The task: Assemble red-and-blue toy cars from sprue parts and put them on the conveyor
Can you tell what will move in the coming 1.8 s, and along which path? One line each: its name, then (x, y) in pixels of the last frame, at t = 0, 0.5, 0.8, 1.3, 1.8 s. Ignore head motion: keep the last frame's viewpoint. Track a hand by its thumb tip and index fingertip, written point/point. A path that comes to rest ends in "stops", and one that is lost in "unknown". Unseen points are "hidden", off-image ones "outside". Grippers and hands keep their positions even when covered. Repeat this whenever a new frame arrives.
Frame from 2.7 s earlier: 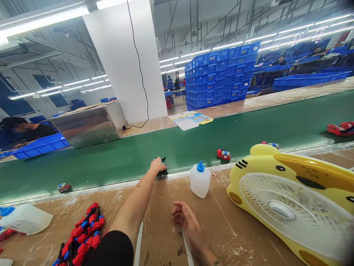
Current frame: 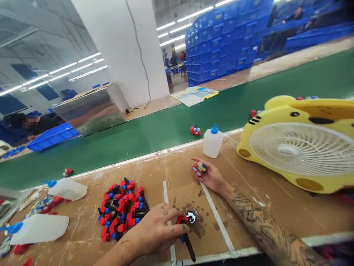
red toy body with white and blue details: (199, 169) (199, 169) (197, 172) (192, 174) (192, 170)
red-and-blue toy part with black rod: (184, 232) (200, 224) (192, 209) (180, 174) (184, 163)
left hand: (175, 227)/(187, 226) (188, 224)/(195, 228) (182, 213)/(190, 205) (183, 180)/(179, 171) (196, 172)/(186, 162)
right hand: (200, 162)/(192, 159) (199, 171)/(193, 162) (198, 178)/(192, 166) (192, 182)/(189, 169) (193, 178)/(192, 166)

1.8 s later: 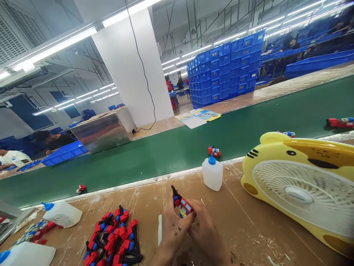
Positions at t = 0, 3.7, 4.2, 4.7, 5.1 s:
red toy body with white and blue details: (185, 209) (221, 154) stops
red-and-blue toy part with black rod: (177, 199) (213, 153) stops
red toy body with white and blue details: (81, 189) (81, 189) (81, 189) (140, 180) (204, 178)
red-and-blue toy part with black rod: hidden (150, 195) (153, 200) (158, 205) (162, 210)
left hand: (191, 210)/(181, 195) (154, 209)/(155, 203) unknown

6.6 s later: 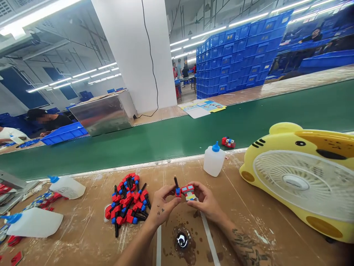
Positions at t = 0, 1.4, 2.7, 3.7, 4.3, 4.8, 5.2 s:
red toy body with white and blue details: (189, 192) (173, 152) (187, 145) stops
red-and-blue toy part with black rod: (178, 190) (173, 146) (185, 144) stops
left hand: (181, 199)/(180, 187) (177, 154)/(172, 143) (173, 182)/(169, 178) (172, 183)/(171, 178) (172, 182)/(168, 175) stops
right hand: (188, 202)/(189, 186) (187, 193)/(186, 184) (194, 170)/(188, 179) (197, 170)/(190, 177) (194, 177)/(182, 187) (192, 179)/(181, 189) (190, 181)/(180, 192)

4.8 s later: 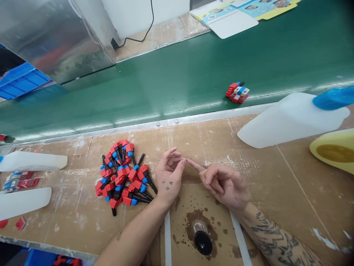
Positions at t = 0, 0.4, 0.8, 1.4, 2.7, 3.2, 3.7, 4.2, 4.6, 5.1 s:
left hand: (184, 160)/(177, 149) (185, 159)/(177, 149) (186, 160)/(176, 149) (185, 159)/(176, 150) (187, 160)/(178, 153) (187, 160)/(180, 156) (186, 159)/(179, 154) (186, 160)/(175, 152) stops
right hand: (237, 172)/(208, 184) (233, 175)/(204, 188) (238, 165)/(210, 183) (243, 169)/(209, 185) (238, 165)/(209, 182) (238, 164)/(208, 179) (245, 167)/(210, 180) (240, 169)/(207, 181) (237, 161)/(209, 176) (244, 165)/(211, 177)

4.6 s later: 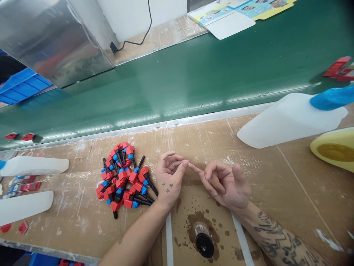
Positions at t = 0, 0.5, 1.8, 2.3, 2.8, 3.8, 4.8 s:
right hand: (236, 162)/(208, 178) (243, 167)/(211, 179) (241, 166)/(209, 180) (240, 166)/(210, 178) (240, 159)/(211, 176) (242, 161)/(212, 176) (237, 163)/(210, 178)

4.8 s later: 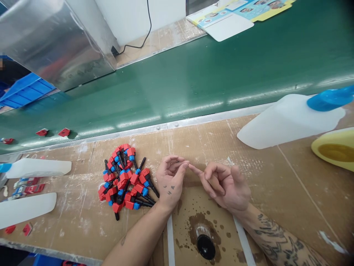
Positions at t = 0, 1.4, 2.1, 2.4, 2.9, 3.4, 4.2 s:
right hand: (237, 164)/(209, 180) (237, 160)/(211, 178) (240, 163)/(213, 179) (237, 161)/(212, 179) (233, 153)/(219, 172) (233, 151)/(219, 169) (231, 146)/(220, 164)

